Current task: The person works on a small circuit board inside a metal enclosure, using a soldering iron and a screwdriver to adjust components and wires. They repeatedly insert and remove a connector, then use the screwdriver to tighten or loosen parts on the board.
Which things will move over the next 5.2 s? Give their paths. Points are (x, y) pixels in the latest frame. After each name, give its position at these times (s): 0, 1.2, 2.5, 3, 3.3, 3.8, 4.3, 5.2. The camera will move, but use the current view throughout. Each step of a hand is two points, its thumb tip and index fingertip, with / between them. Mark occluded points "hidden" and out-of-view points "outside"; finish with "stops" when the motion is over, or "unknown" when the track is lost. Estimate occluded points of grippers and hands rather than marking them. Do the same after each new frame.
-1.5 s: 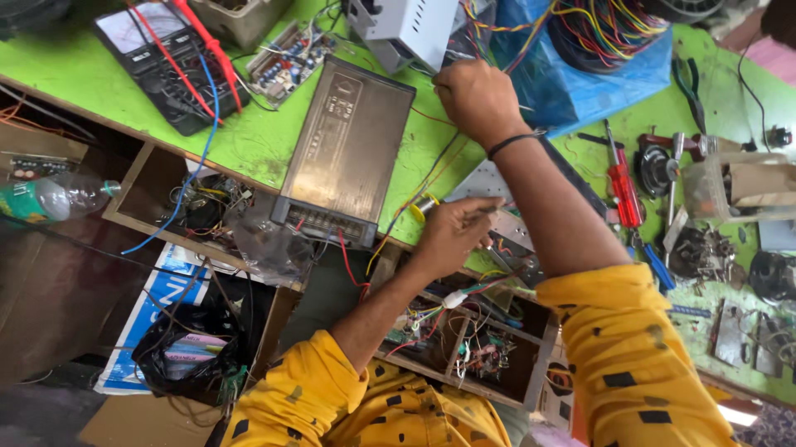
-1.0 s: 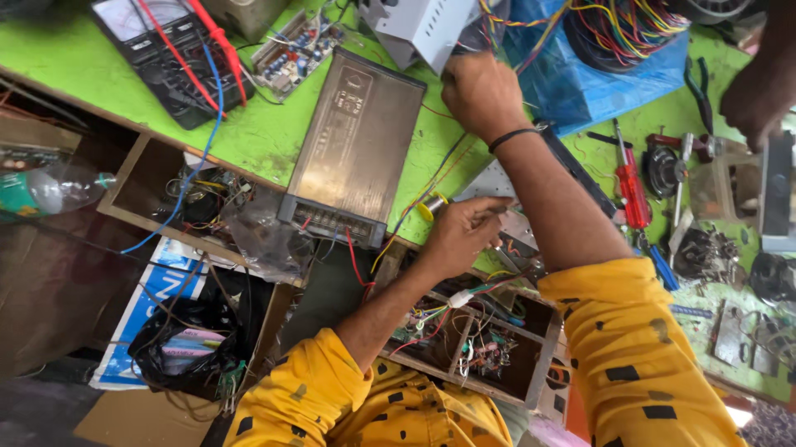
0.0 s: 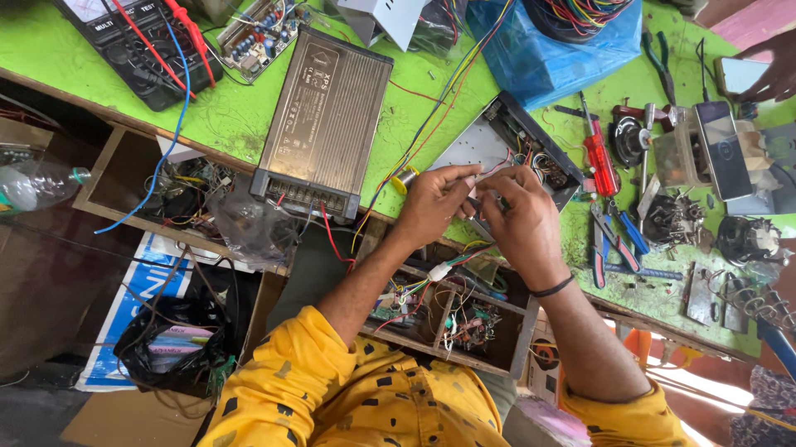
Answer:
small circuit board with metal heatsink plate: (483, 186) (494, 195) (490, 192) (491, 191) (491, 192) (491, 191) (483, 191) (503, 198)
green-handled screwdriver: hidden (531, 202) (507, 199) (497, 199) (499, 197) (496, 200) (486, 210) (535, 50)
right hand: (485, 195)/(483, 185) (522, 207)/(548, 192) (481, 210)/(517, 203) (488, 214)/(523, 207) (487, 208)/(528, 206) (488, 214)/(516, 199) (478, 235)/(506, 211) (455, 80)/(451, 74)

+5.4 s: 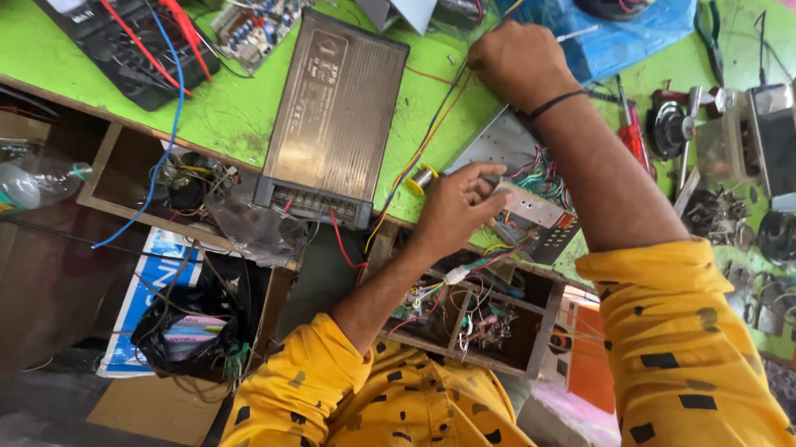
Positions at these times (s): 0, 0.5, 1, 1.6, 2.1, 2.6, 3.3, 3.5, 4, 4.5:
small circuit board with metal heatsink plate: (532, 207) (532, 210) (523, 219) (516, 213) (529, 216) (543, 221) stops
green-handled screwdriver: (568, 36) (574, 139) (581, 256) (562, 242) (622, 272) (677, 281) (631, 245) (624, 241) (622, 249) (614, 252)
left hand: (506, 198)/(504, 171) (503, 195)/(503, 172) (511, 215)/(509, 185) (508, 213)/(507, 184) (509, 207)/(506, 182) (522, 222)/(518, 182) (518, 224)/(516, 186) stops
right hand: (481, 66)/(480, 66) (501, 67)/(506, 64) (559, 243)/(557, 232) (544, 227)/(543, 223) (539, 255)/(536, 221) (662, 288)/(668, 251) (626, 245)/(658, 235) (619, 240)/(652, 230) (597, 250)/(646, 229) (598, 250)/(625, 248)

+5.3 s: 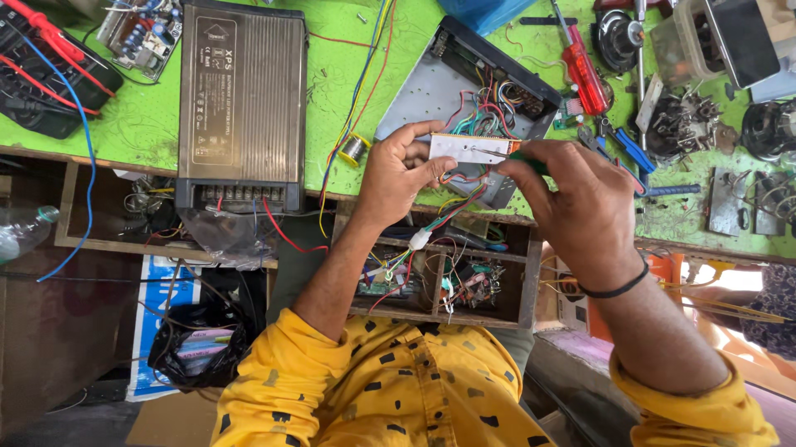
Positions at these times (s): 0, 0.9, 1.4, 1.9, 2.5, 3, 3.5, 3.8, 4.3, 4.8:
green-handled screwdriver: (525, 159) (521, 158) (513, 165) (522, 156) (515, 175) (515, 181) (510, 178) (510, 184) (510, 172) (506, 178)
right hand: (502, 168)/(530, 159) (510, 168)/(533, 148) (498, 179)/(532, 161) (527, 157)/(558, 149) (506, 190)/(535, 174) (503, 197)/(527, 172) (503, 193)/(518, 167) (495, 192)/(528, 187) (503, 179)/(536, 182) (495, 192)/(517, 166)

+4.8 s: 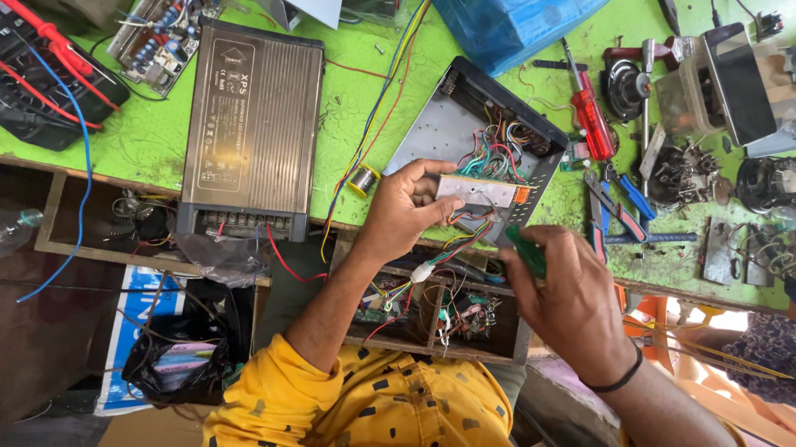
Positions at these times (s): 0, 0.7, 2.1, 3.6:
green-handled screwdriver: (521, 243) (532, 238) (516, 239) (574, 192)
right hand: (509, 256)/(534, 234) (516, 244)/(538, 230) (497, 251)/(530, 232) (489, 207)/(503, 194)

